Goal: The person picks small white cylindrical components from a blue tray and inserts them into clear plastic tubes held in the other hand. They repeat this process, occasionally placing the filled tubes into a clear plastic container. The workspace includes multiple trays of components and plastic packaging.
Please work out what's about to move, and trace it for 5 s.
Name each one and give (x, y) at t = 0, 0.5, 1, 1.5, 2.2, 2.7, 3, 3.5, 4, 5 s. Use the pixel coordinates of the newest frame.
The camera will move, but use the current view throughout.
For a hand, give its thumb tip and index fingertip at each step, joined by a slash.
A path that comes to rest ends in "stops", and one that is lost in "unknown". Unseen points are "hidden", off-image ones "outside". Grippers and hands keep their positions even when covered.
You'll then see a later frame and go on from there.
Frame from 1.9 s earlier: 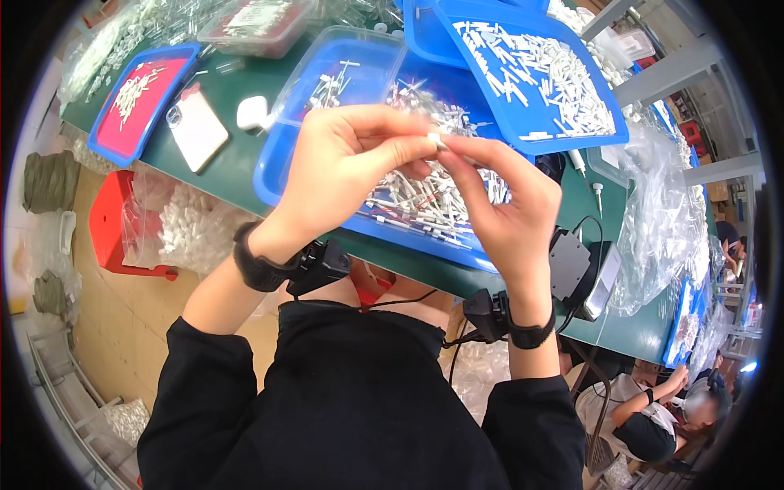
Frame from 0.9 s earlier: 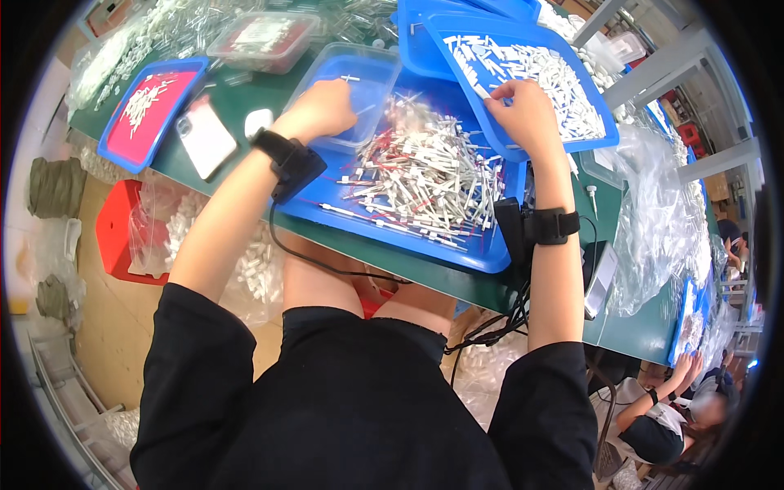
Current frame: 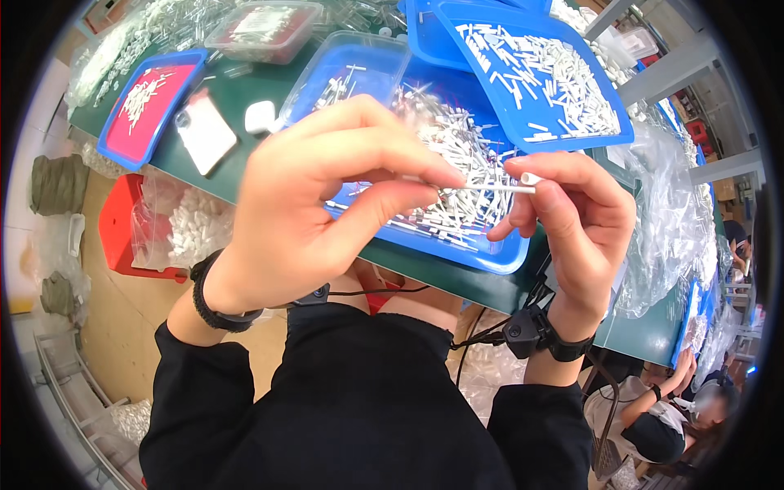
thin white rod with collar: (492, 187) (482, 196) (452, 199) (452, 203) (458, 187) hidden hidden hidden hidden hidden
small white tube: (529, 179) (520, 201) (465, 201) (458, 204) (472, 189) hidden hidden hidden hidden hidden
thin white rod with collar: hidden hidden hidden hidden hidden hidden hidden (419, 89) (472, 150) (469, 189)
small white tube: hidden hidden hidden hidden hidden hidden hidden hidden (530, 130) (489, 188)
left hand: (405, 187)/(438, 176) (403, 191)/(440, 180) (427, 198)/(441, 181) (421, 200)/(441, 183) (430, 180)/(439, 171) (342, 106)/(336, 98) (348, 99)/(342, 96) (384, 106)/(388, 85) (392, 150)/(410, 132) (419, 180)/(448, 174)
right hand: (529, 187)/(509, 162) (517, 213)/(509, 187) (468, 208)/(472, 191) (463, 207)/(470, 192) (466, 199)/(465, 172) (510, 103)/(514, 91) (517, 100)/(519, 92) (537, 110)/(542, 103) (538, 142)/(532, 114) (492, 195)/(500, 184)

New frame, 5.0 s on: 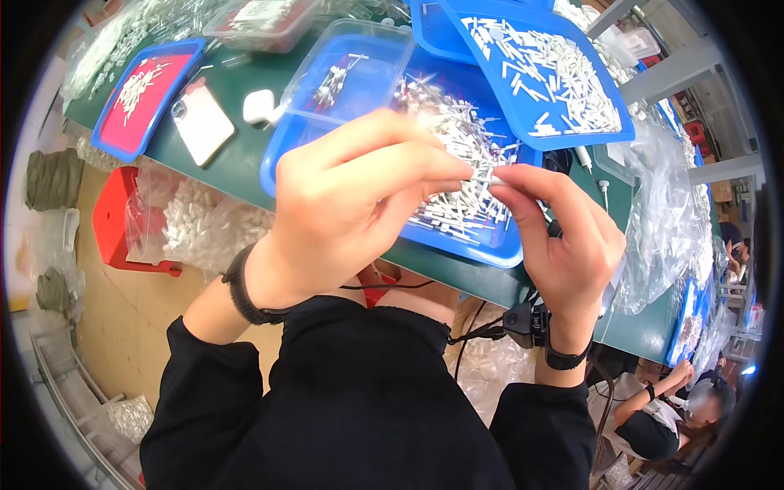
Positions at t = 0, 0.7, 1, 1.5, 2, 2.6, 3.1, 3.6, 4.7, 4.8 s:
thin white rod with collar: (478, 180) (469, 197) (461, 174) hidden hidden hidden hidden hidden hidden hidden
small white tube: (497, 180) (485, 199) (469, 175) hidden hidden hidden hidden hidden hidden hidden
thin white rod with collar: hidden hidden hidden hidden hidden (483, 91) (499, 110) (505, 135) hidden hidden
small white tube: hidden hidden hidden hidden hidden (512, 99) (531, 111) (533, 145) hidden hidden
left hand: (427, 170)/(457, 164) (435, 184)/(453, 174) (429, 164)/(441, 157) (351, 66)/(347, 64) (345, 42)/(346, 42) (432, 98)/(448, 86) (446, 103)/(467, 98) (440, 128)/(462, 121) (438, 152)/(449, 147) (438, 145)/(445, 137)
right hand: (499, 187)/(509, 175) (469, 198)/(472, 181) (473, 181)/(472, 175) (545, 96)/(550, 89) (530, 93)/(532, 88) (520, 113)/(512, 97) (535, 122)/(526, 107) (536, 155)/(528, 142) (479, 172)/(482, 148) (475, 160)/(472, 146)

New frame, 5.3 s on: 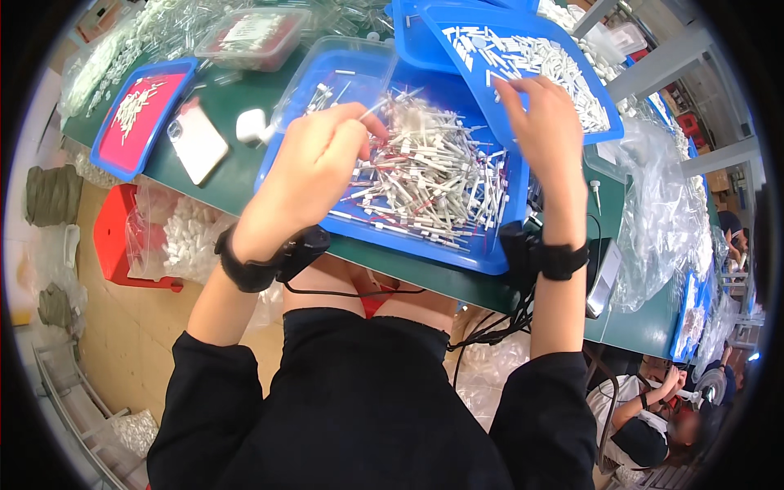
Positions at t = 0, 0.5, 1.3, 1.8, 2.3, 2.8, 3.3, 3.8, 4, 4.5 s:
thin white rod with collar: (390, 103) (445, 145) (464, 179) (451, 181) (449, 199) hidden hidden hidden hidden hidden
small white tube: hidden (511, 91) (490, 182) (484, 183) (460, 198) hidden hidden hidden hidden hidden
thin white rod with collar: hidden hidden hidden hidden hidden hidden hidden (338, 32) (373, 76) (418, 171)
left hand: (360, 120)/(376, 138) (392, 155)/(417, 135) (421, 174)/(447, 164) (417, 181)/(435, 169) (415, 196)/(439, 184) (410, 113)/(419, 96) (342, 102)/(333, 97) (329, 54)/(324, 40) (341, 92)/(348, 82) (385, 181)/(400, 160)
right hand: (499, 89)/(513, 88) (515, 104)/(512, 93) (496, 187)/(489, 170) (495, 187)/(495, 177) (467, 203)/(473, 192) (512, 118)/(537, 88) (520, 128)/(519, 119) (540, 103)/(548, 101) (519, 106)/(529, 104) (512, 107)/(516, 102)

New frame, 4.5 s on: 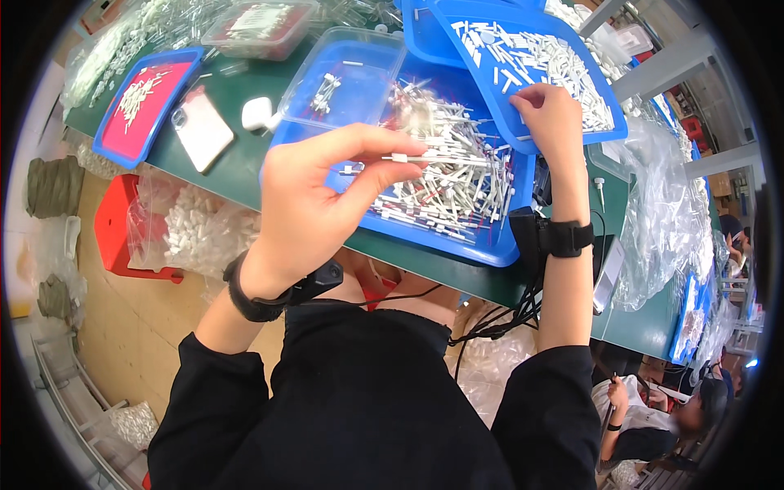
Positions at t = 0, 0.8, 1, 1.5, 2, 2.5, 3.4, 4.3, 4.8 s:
thin white rod with collar: (429, 158) (445, 206) (447, 213) (445, 219) (448, 225) (434, 127) hidden hidden hidden
small white tube: hidden (499, 214) (497, 221) (461, 218) (474, 226) (455, 127) hidden hidden hidden
left hand: (395, 167)/(411, 147) (392, 201)/(406, 189) (396, 205)/(412, 195) (409, 220)/(430, 209) (410, 225)/(430, 211) (413, 136)/(424, 128) (332, 86)/(333, 84) (421, 147)/(421, 125) (423, 180)/(403, 150)
right hand: (519, 102)/(523, 98) (500, 218)/(494, 199) (499, 227)/(495, 210) (472, 220)/(476, 209) (465, 236)/(480, 201) (530, 135)/(537, 116) (534, 111)/(541, 111) (485, 214)/(481, 191) (481, 202)/(486, 184)

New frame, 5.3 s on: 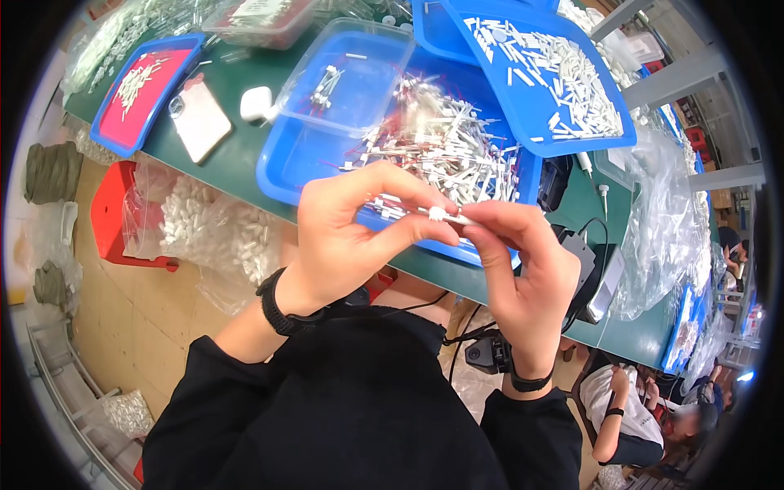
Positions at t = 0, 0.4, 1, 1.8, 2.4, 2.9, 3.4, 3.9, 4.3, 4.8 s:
thin white rod with collar: (443, 216) (441, 237) hidden hidden hidden hidden hidden hidden hidden hidden
small white tube: (466, 220) (455, 236) hidden hidden hidden hidden hidden hidden hidden hidden
thin white rod with collar: hidden hidden hidden hidden (491, 186) (481, 198) (465, 225) hidden hidden hidden
small white tube: hidden hidden hidden hidden (518, 198) (503, 204) (477, 225) hidden hidden hidden
left hand: (434, 222)/(427, 202) (428, 236)/(430, 223) (418, 112)/(416, 94) (354, 39)/(360, 32) (438, 176)/(458, 161) (435, 191)/(460, 182) (431, 209)/(454, 203) (337, 82)/(335, 71) (336, 93)/(337, 82) (365, 40)/(364, 33)
right hand: (473, 226)/(474, 208) (460, 245)/(465, 225) (503, 137)/(536, 102) (569, 85)/(570, 78) (511, 208)/(513, 185) (503, 203)/(514, 199) (462, 227)/(482, 193) (537, 122)/(550, 110) (546, 121)/(542, 108) (560, 111)/(560, 102)

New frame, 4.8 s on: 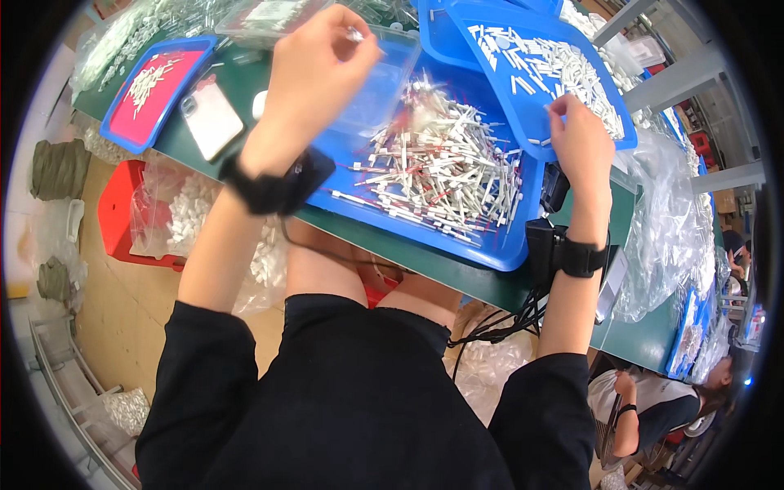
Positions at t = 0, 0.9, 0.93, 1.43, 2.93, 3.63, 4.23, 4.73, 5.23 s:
thin white rod with collar: (356, 36) (460, 146) (468, 149) (473, 168) (469, 206) (443, 185) hidden hidden hidden
small white tube: hidden (511, 147) (511, 160) (521, 189) hidden hidden hidden hidden hidden
thin white rod with collar: hidden hidden hidden hidden hidden hidden hidden (384, 47) (441, 155)
small white tube: hidden hidden hidden hidden hidden hidden hidden (515, 84) (540, 102)
left hand: (370, 45)/(369, 38) (412, 119)/(447, 125) (415, 122)/(451, 128) (417, 140)/(457, 150) (441, 201)/(453, 189) (414, 193)/(439, 181) (357, 95)/(346, 88) (366, 70)/(362, 63) (403, 171)/(415, 146)
right hand: (559, 112)/(559, 103) (523, 153)/(519, 140) (514, 172)/(511, 156) (517, 201)/(517, 179) (483, 210)/(487, 195) (461, 199)/(462, 184) (551, 109)/(555, 101) (526, 89)/(528, 82) (547, 111)/(548, 100)

